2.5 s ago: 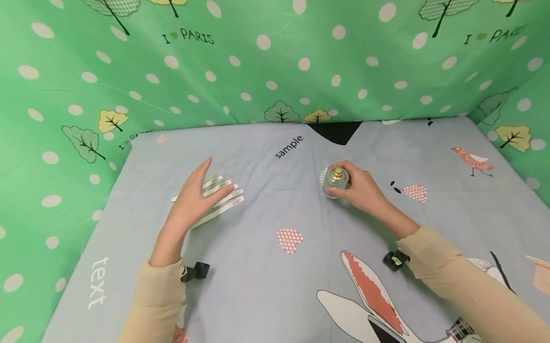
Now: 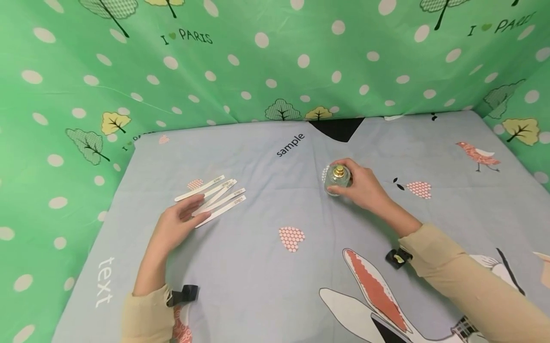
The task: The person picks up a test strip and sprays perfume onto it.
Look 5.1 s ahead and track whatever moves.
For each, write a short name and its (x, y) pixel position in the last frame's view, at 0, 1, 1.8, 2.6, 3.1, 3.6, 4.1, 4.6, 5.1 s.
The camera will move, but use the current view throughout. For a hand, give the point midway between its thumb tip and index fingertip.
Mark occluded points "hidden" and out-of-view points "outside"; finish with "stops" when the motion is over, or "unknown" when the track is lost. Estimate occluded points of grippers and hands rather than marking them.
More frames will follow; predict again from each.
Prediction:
glass perfume bottle: (338, 178) (338, 178) (337, 178) (336, 179) (336, 178) (337, 178) (337, 177) (344, 168) (343, 165)
white paper test strip: (221, 211) (221, 211) (221, 211) (219, 211) (219, 210) (220, 205) (228, 195) (235, 188) (241, 184)
left hand: (201, 205) (192, 215) (192, 223) (192, 227) (193, 225) (193, 219) (198, 210) (205, 204) (211, 199)
right hand: (330, 177) (330, 177) (330, 176) (333, 176) (334, 176) (335, 177) (333, 178) (337, 162) (343, 158)

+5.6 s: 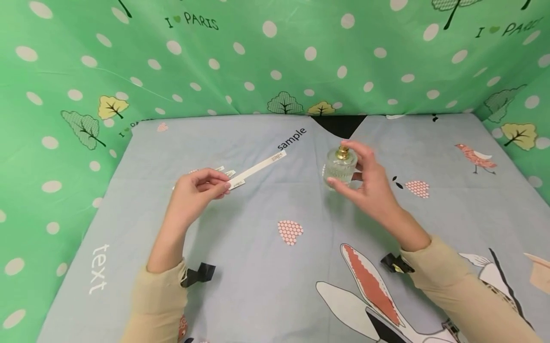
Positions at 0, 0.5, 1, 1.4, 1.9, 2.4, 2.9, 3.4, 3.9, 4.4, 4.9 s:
glass perfume bottle: (340, 165) (326, 168) (323, 165) (329, 164) (335, 171) (337, 172) (339, 174) stops
white paper test strip: (256, 169) (273, 160) (281, 163) (277, 161) (270, 157) (262, 153) (256, 149) (248, 148) (238, 149) (227, 150) (216, 152)
left hand: (225, 184) (239, 175) (247, 178) (243, 176) (235, 173) (227, 168) (223, 165) (216, 163) (207, 164) (197, 165) (188, 168)
right hand: (336, 162) (314, 164) (311, 161) (316, 161) (321, 167) (324, 169) (327, 170) stops

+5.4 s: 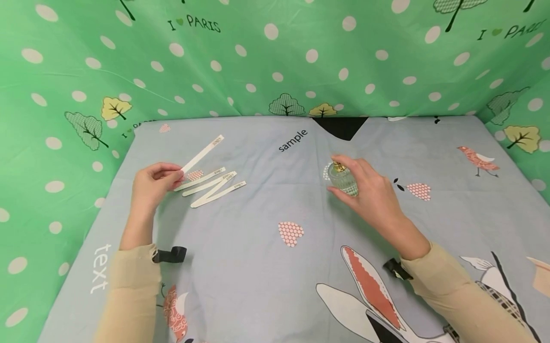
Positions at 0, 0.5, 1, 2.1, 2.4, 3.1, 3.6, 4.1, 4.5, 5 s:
glass perfume bottle: (342, 178) (342, 180) (339, 180) (352, 178) (360, 182) (368, 192) (355, 189) (353, 186) (352, 185) (347, 184)
white paper test strip: (201, 155) (192, 163) (189, 170) stops
white paper test strip: (200, 180) (200, 180) (200, 180) (192, 185) (196, 188) (201, 185) (181, 162) (200, 165) (216, 169) (236, 176)
left hand: (176, 171) (166, 174) (159, 179) (168, 197) (170, 198) (170, 196) (157, 180) (173, 179) (187, 183) (204, 187)
right hand: (330, 174) (331, 176) (327, 178) (339, 175) (347, 179) (355, 189) (342, 187) (340, 184) (338, 183) (332, 182)

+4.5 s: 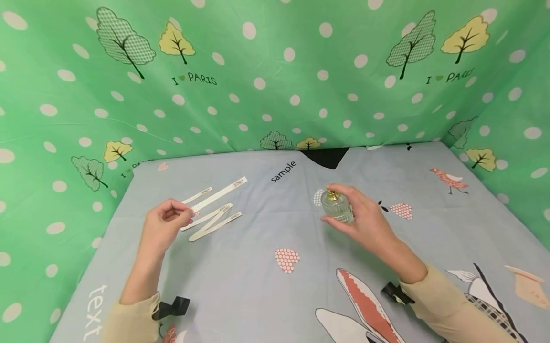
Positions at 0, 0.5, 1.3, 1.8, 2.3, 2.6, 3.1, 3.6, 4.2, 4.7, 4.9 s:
glass perfume bottle: (337, 205) (332, 205) (325, 207) (322, 208) (320, 208) (320, 207) (322, 206) stops
white paper test strip: (218, 194) (236, 198) (265, 200) (273, 202) (276, 202) (276, 203) (269, 199) (262, 198) (248, 195) (235, 193) (230, 191)
left hand: (186, 213) (202, 215) (229, 214) (236, 215) (240, 216) (240, 214) (234, 213) (226, 212) (213, 210) (200, 208) (194, 208)
right hand: (325, 204) (319, 204) (312, 206) (309, 207) (306, 207) (306, 205) (308, 205) (309, 206) stops

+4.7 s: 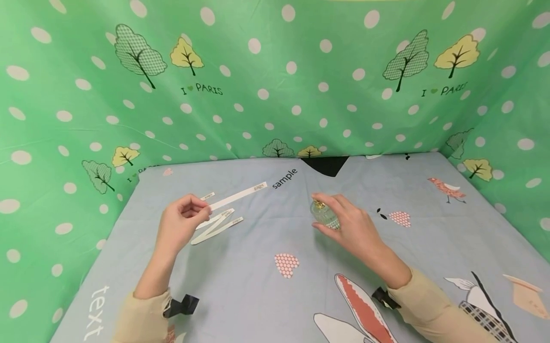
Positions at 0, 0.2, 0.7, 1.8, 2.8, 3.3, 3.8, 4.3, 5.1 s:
white paper test strip: (238, 196) (233, 195) (219, 196) (192, 208) (189, 212) stops
left hand: (204, 210) (199, 210) (185, 211) (162, 224) (159, 225) (154, 228) (156, 228) (161, 229) (170, 230)

